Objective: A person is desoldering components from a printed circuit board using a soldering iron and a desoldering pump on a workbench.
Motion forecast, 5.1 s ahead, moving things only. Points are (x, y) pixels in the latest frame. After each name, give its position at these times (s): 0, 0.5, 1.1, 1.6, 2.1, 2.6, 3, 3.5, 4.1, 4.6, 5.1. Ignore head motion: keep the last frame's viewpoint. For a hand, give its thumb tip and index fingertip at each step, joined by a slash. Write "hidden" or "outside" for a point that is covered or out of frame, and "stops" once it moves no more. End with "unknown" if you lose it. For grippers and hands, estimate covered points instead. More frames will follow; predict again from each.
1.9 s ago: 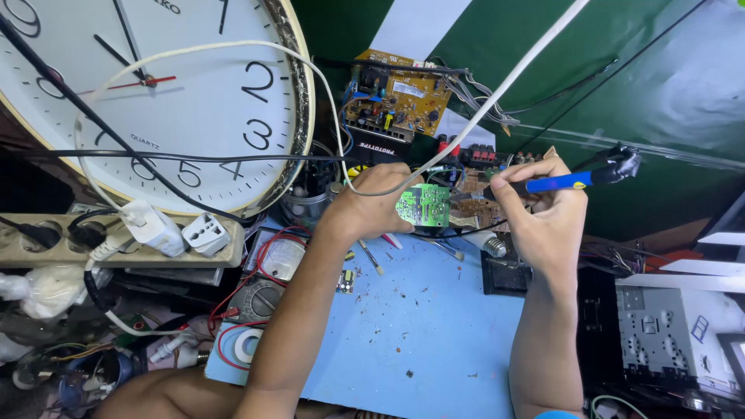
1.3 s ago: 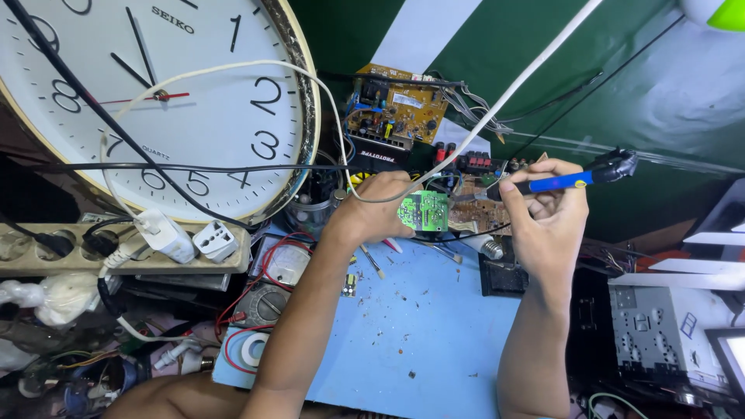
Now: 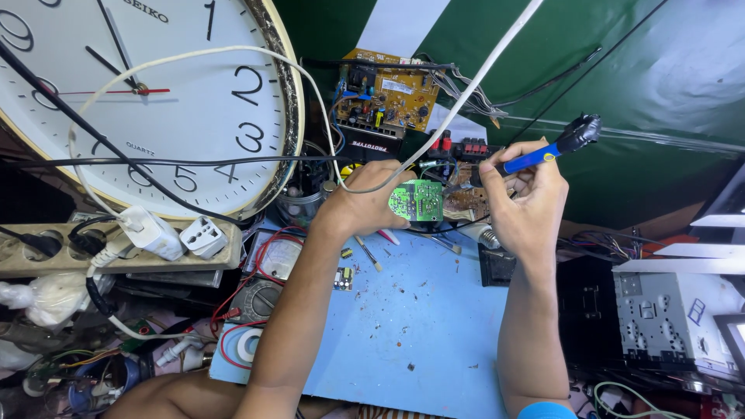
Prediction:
green circuit board: (411, 200) (413, 201) (410, 204) (410, 205) (408, 204) (407, 215) (400, 235) stops
blue soldering iron: (517, 164) (518, 164) (513, 168) (515, 167) (511, 166) (498, 177) (472, 182) (457, 197) (460, 203) stops
left hand: (403, 224)/(411, 175) (402, 223)/(413, 180) (398, 226)/(409, 182) (397, 228)/(411, 181) (397, 226)/(409, 182) (392, 238)/(402, 195) (391, 255)/(391, 221) (379, 257)/(390, 220) (378, 254)/(393, 217) (382, 258)/(391, 216) (387, 249)/(387, 219)
right hand: (488, 161)/(503, 158) (487, 162)/(503, 160) (485, 170)/(503, 157) (487, 171)/(501, 159) (482, 166)/(496, 161) (468, 182)/(483, 171) (446, 200)/(455, 190) (442, 217)/(442, 210) (442, 220)/(446, 208) (444, 222)/(448, 208) (443, 219)/(450, 213)

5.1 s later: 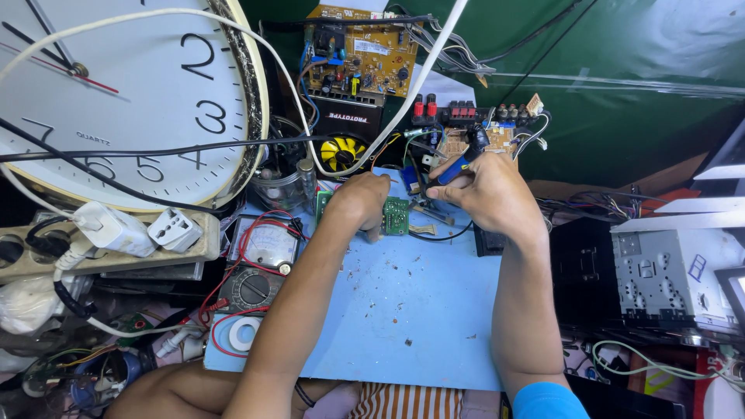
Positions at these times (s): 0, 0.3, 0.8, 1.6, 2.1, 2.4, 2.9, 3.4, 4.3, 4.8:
green circuit board: (388, 215) (387, 215) (387, 215) (397, 210) (389, 211) (386, 215) (390, 209) (395, 198) (406, 195) (402, 179)
blue soldering iron: (451, 172) (452, 172) (450, 173) (452, 172) (454, 172) (453, 168) (468, 160) (533, 134) (565, 128) (561, 120)
left hand: (376, 226)/(374, 195) (378, 218)/(379, 203) (373, 215)/(377, 196) (381, 230)/(393, 192) (362, 222)/(382, 193) (371, 233)/(386, 199) (366, 224)/(386, 190) (369, 208)/(389, 176) (391, 202)/(395, 165) (384, 193)/(377, 160)
right hand: (430, 192)/(438, 184) (427, 193)/(441, 187) (432, 197)/(435, 182) (438, 190)/(453, 193) (438, 195)/(460, 196) (440, 196)/(459, 190) (449, 182)/(463, 175) (507, 125)/(517, 122) (584, 103)/(578, 108) (546, 100)/(557, 102)

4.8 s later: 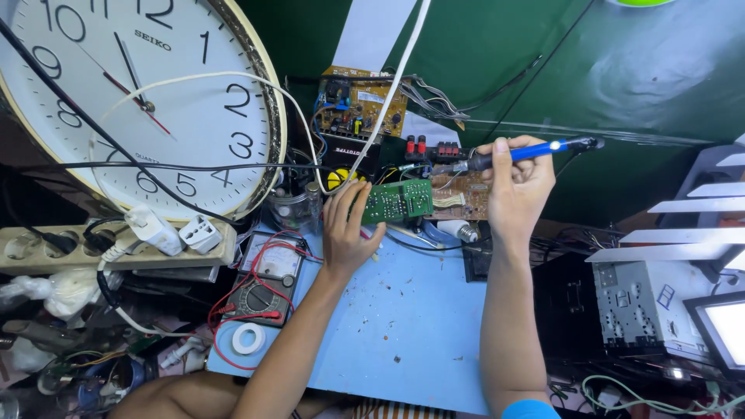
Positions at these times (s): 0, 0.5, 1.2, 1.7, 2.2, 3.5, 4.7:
green circuit board: (390, 203) (382, 197) (381, 199) (380, 203) (379, 204) (373, 210) (379, 212)
blue soldering iron: (512, 155) (492, 149) (486, 145) (474, 147) (473, 146) (464, 145) (462, 146)
left hand: (376, 214)/(369, 185) (370, 211)/(359, 185) (370, 212)/(362, 189) (369, 219)/(359, 185) (368, 220)/(358, 188) (362, 223)/(362, 191) (367, 228)/(368, 195)
right hand: (499, 139)/(509, 141) (473, 146)/(490, 129) (467, 146)/(478, 131) (461, 150)/(475, 123) (462, 146)/(478, 121) (450, 148)/(454, 137) (453, 150)/(460, 130)

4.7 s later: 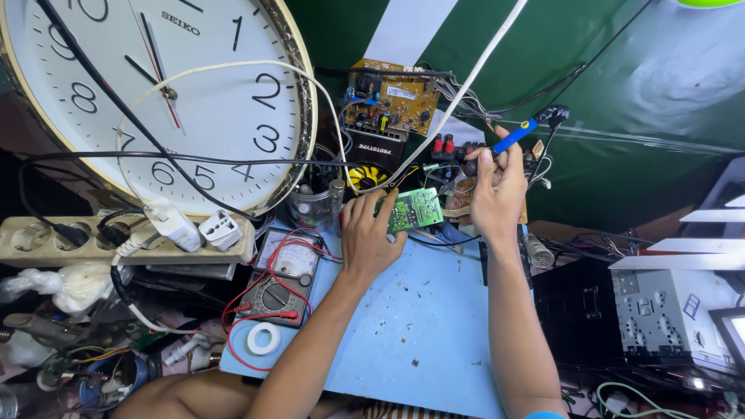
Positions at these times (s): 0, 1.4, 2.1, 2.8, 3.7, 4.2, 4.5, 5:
left hand: (392, 227)/(395, 194) (391, 229)/(394, 195) (390, 228)/(394, 191) (395, 234)/(393, 198) (395, 234)/(397, 198) (404, 229)/(395, 194) stops
right hand: (490, 150)/(497, 129) (484, 150)/(491, 129) (462, 157)/(483, 152) (467, 155)/(482, 152) (467, 152)/(479, 149) (467, 153)/(478, 147) (471, 153)/(476, 147) (473, 151)/(476, 146)

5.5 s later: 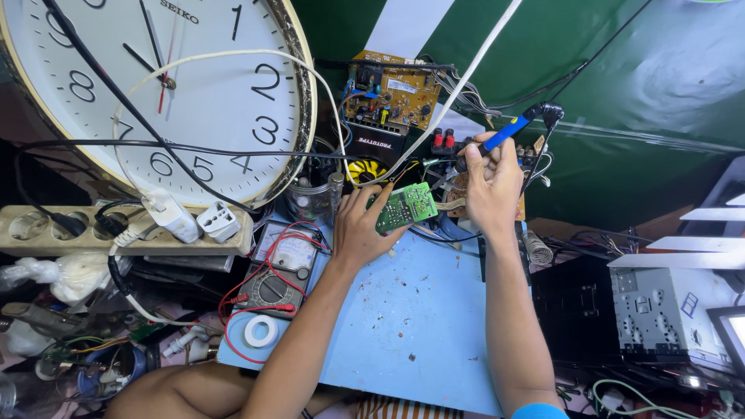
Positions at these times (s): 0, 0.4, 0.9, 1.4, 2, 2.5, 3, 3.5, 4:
blue soldering iron: (490, 144) (491, 144) (494, 147) (493, 148) (487, 155) (481, 158) stops
right hand: (475, 145)/(477, 138) (481, 147)/(482, 127) (484, 144)/(483, 138) (483, 143)/(481, 142) (458, 152)/(477, 154) (451, 157)/(469, 160) (454, 155)/(472, 160) (451, 155)/(473, 160) (446, 156)/(470, 161)

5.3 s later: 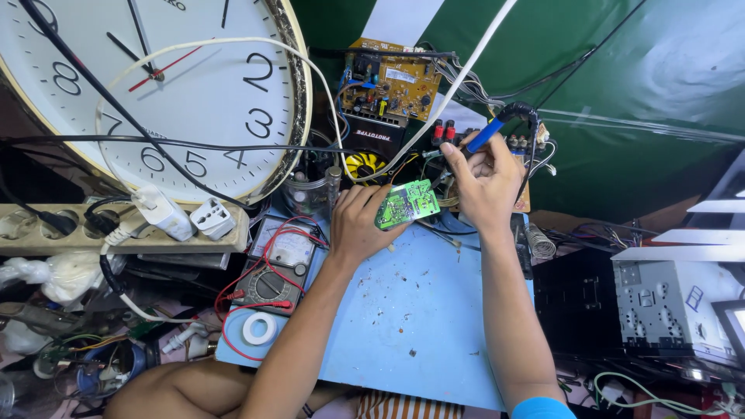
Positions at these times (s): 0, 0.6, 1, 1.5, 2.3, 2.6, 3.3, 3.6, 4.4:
blue soldering iron: (475, 144) (470, 147) (470, 146) (469, 149) (499, 140) (502, 144) (504, 144) (498, 145) (495, 145)
right hand: (445, 145)/(463, 143) (441, 149)/(460, 149) (441, 147)/(460, 149) (438, 149)/(453, 145) (480, 143)/(488, 125) (489, 143)/(490, 134) (489, 144)/(491, 139) (485, 147)/(485, 140) (484, 148)/(480, 136)

